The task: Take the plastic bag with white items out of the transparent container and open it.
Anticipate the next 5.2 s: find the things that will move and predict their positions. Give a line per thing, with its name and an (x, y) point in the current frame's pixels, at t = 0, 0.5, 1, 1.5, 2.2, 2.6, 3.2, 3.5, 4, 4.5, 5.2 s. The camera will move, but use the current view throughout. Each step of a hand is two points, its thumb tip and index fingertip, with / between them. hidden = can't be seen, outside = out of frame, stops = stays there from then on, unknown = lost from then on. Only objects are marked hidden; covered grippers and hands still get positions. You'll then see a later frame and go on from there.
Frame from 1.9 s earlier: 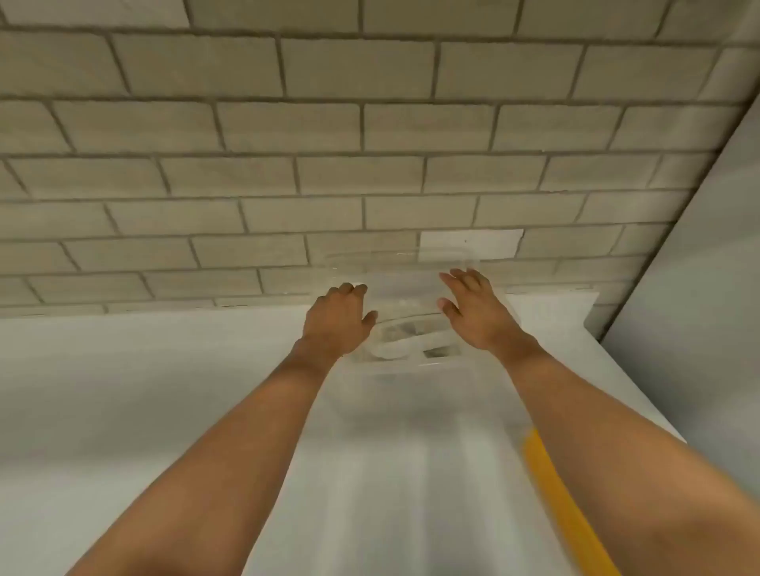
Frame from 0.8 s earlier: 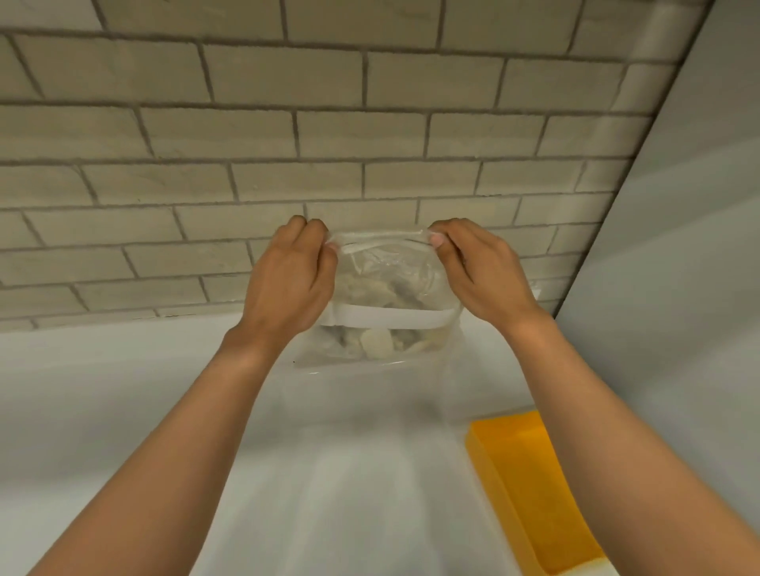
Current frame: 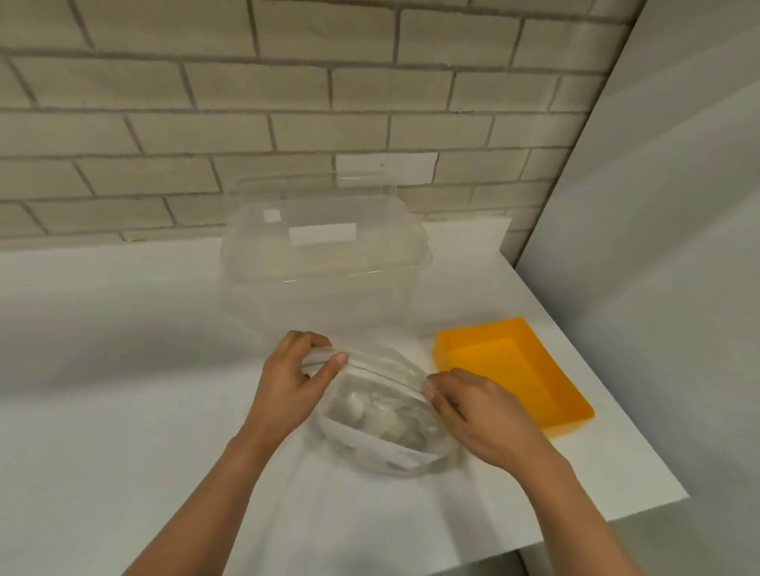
clear zip bag of tea bags: (382, 413) (384, 416) (377, 449) (373, 457) (381, 457) (388, 450) (398, 454) (397, 457) (404, 443) (407, 435) (400, 436)
left hand: (343, 356)/(334, 350) (339, 324)/(317, 317) (347, 339)/(352, 341) (355, 348)/(358, 352) (366, 339)/(374, 337) (371, 341)/(380, 335) (383, 352)/(380, 349) (389, 356)/(390, 351) (408, 376)/(393, 392) (394, 369)/(383, 382) (399, 393)/(396, 395)
right hand: (429, 387)/(428, 393) (381, 346)/(377, 341) (375, 373)/(365, 381) (362, 332)/(363, 337) (385, 338)/(377, 352) (389, 335)/(388, 349) (396, 345)/(395, 349) (403, 380)/(405, 389) (416, 363)/(416, 367) (423, 376)/(426, 382) (420, 385)/(427, 395)

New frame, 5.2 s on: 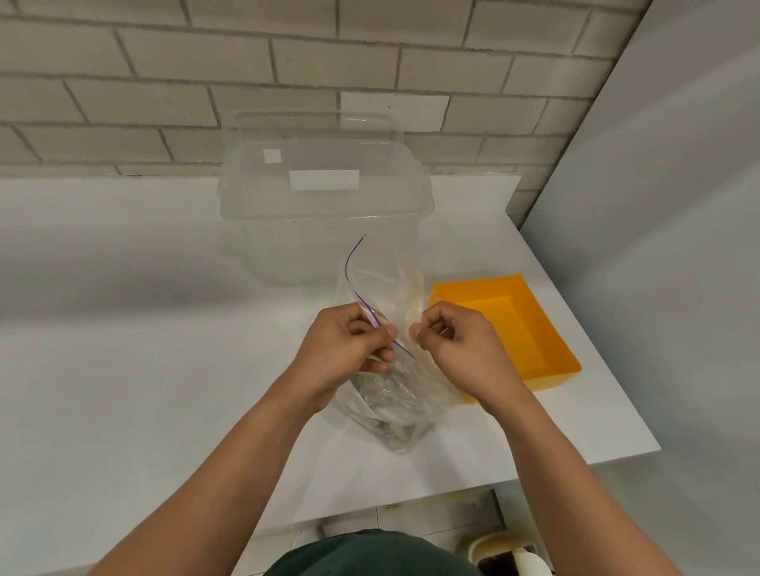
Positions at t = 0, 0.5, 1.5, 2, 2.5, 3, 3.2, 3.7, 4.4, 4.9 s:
clear zip bag of tea bags: (389, 371) (394, 380) (407, 365) (369, 378) (375, 335) (367, 356) (366, 359) (355, 363) (367, 379) (363, 384)
left hand: (391, 331)/(388, 334) (416, 350)/(401, 334) (415, 417)/(396, 368) (377, 304)/(372, 267) (342, 291)/(348, 286) (356, 355)/(346, 341) (350, 338)/(319, 358) (322, 321)/(328, 329) (336, 343)/(315, 339) (327, 375)/(343, 333)
right hand: (412, 326)/(418, 335) (414, 350)/(420, 358) (463, 355)/(456, 361) (443, 400)/(421, 391) (461, 318)/(440, 311) (385, 350)/(414, 335) (398, 350)/(399, 362) (388, 348)/(421, 327) (423, 343)/(416, 344) (412, 339)/(426, 384)

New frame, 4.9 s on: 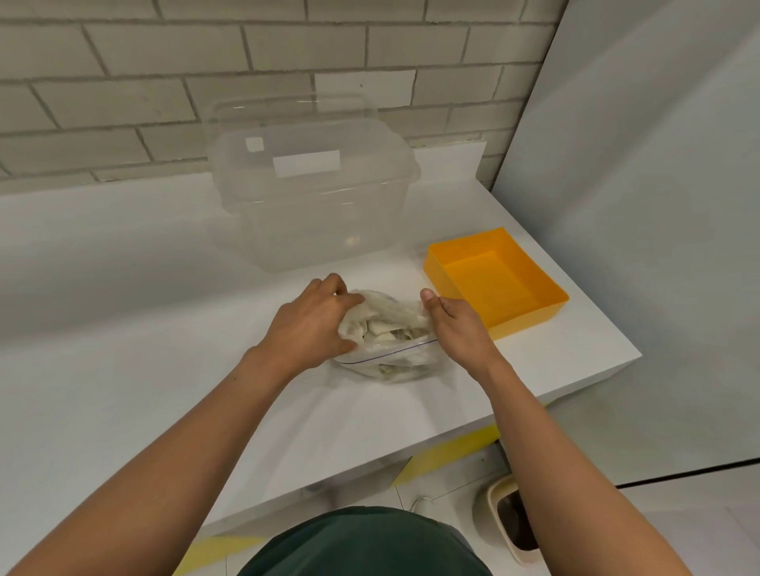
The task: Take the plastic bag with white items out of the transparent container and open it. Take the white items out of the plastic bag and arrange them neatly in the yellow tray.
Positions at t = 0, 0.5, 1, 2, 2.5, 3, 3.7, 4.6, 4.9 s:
clear zip bag of tea bags: (387, 336) (381, 315) (385, 333) (392, 330) (381, 336) (385, 332) (371, 330) (379, 328) (367, 332)
left hand: (353, 334)/(360, 295) (356, 305)/(339, 250) (349, 351)/(338, 287) (351, 341)/(360, 292) (336, 360)/(350, 298) (340, 329)/(350, 320) (330, 349)/(334, 314) (322, 314)/(340, 296) (332, 288)/(342, 284)
right hand: (425, 288)/(445, 325) (409, 307)/(415, 267) (417, 322)/(435, 304) (435, 350)/(447, 304) (423, 345)/(412, 305) (407, 336)/(415, 326) (361, 352)/(366, 334) (358, 347)/(361, 353) (377, 330)/(373, 327)

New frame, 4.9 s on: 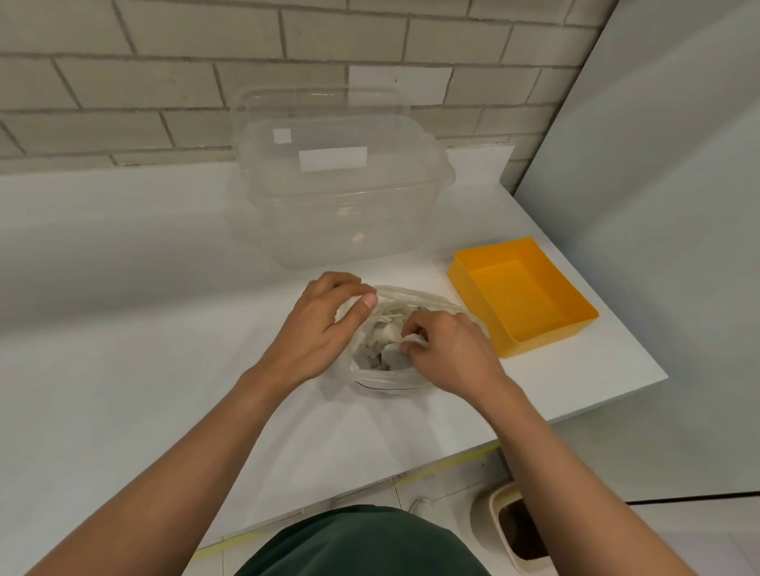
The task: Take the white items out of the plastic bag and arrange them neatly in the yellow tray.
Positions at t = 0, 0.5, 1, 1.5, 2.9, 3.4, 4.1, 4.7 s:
clear zip bag of tea bags: (392, 340) (410, 349) stops
white tea bag: hidden hidden hidden hidden (464, 272) (463, 271) (477, 262) (493, 251)
white tea bag: hidden hidden hidden hidden hidden hidden (486, 225) (501, 241)
white tea bag: hidden (417, 288) (440, 246) (465, 240) (425, 217) (430, 221) (450, 221) (436, 224)
left hand: (369, 297)/(376, 291) (442, 312)/(451, 301) (478, 263)/(483, 251) (509, 253)/(504, 246) (456, 227)/(452, 230) (463, 236)/(457, 235) (488, 237)/(484, 229) (464, 234)/(460, 234)
right hand: (408, 340)/(404, 337) (437, 295)/(436, 289) (479, 249)/(481, 245) (512, 250)/(509, 240) (473, 275)/(472, 271) (471, 273)/(469, 269) (491, 236)/(484, 229) (503, 250)/(505, 244)

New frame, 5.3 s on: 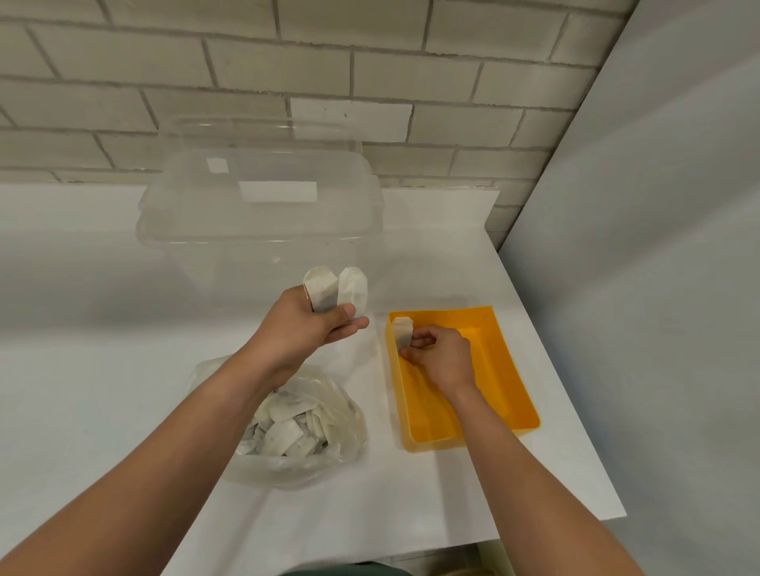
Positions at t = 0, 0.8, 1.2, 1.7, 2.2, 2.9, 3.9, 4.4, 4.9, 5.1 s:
white tea bag: (353, 291) (383, 297) (416, 298) (405, 343) (405, 334) stops
white tea bag: (321, 289) (341, 300) (340, 299) (348, 294) (360, 299) (419, 318) (406, 345) stops
left hand: (350, 309)/(354, 300) (381, 313)/(389, 303) (358, 320)/(357, 306) (363, 319)/(364, 306) (369, 322)/(371, 312) (420, 359)/(403, 315) (415, 411)/(402, 339) (400, 348)/(398, 315) (256, 400)/(250, 398) (251, 434)/(258, 378)
right hand: (401, 350)/(408, 337) (393, 312)/(391, 299) (420, 309)/(419, 302) (404, 354)/(405, 348) (412, 342)/(420, 331) (422, 324)/(421, 329) (407, 357)/(410, 345) (419, 340)/(421, 330) (291, 435)/(275, 421) (303, 434)/(291, 404)

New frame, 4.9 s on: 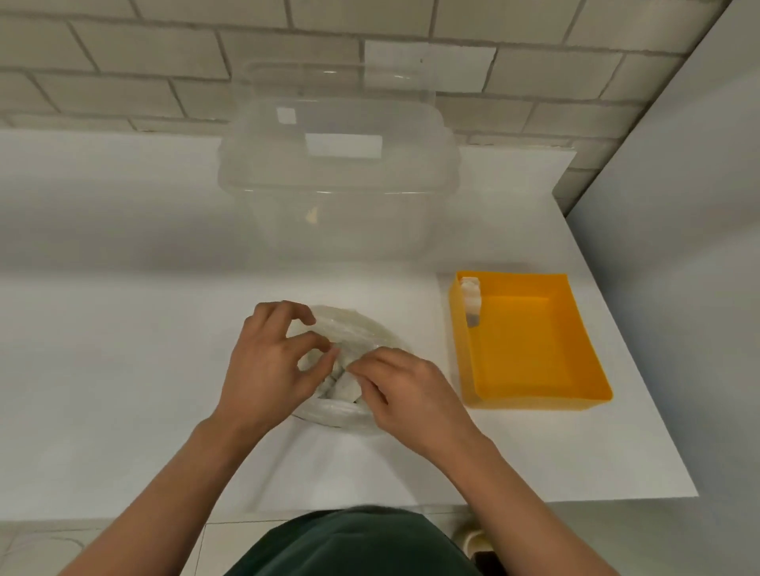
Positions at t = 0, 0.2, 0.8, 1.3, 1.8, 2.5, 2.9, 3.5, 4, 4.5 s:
white tea bag: hidden hidden hidden hidden (329, 336) (339, 344) (337, 340) (330, 332) (347, 323) (393, 301)
white tea bag: hidden hidden hidden hidden hidden hidden hidden hidden (362, 319) (440, 284)
left hand: (332, 349)/(324, 347) (320, 381)/(327, 330) (326, 353)/(333, 339) (357, 380)/(356, 358) (318, 338)/(326, 334) (347, 366)/(354, 349) (328, 340)/(341, 334) (319, 332)/(332, 328) (347, 326)/(356, 318) (392, 329)/(401, 304)
right hand: (364, 384)/(349, 370) (372, 385)/(360, 356) (375, 365)/(362, 335) (390, 365)/(372, 342) (375, 362)/(369, 358) (345, 358)/(343, 324) (370, 343)/(361, 334) (366, 373)/(358, 365) (370, 314)/(372, 306) (448, 301)/(448, 293)

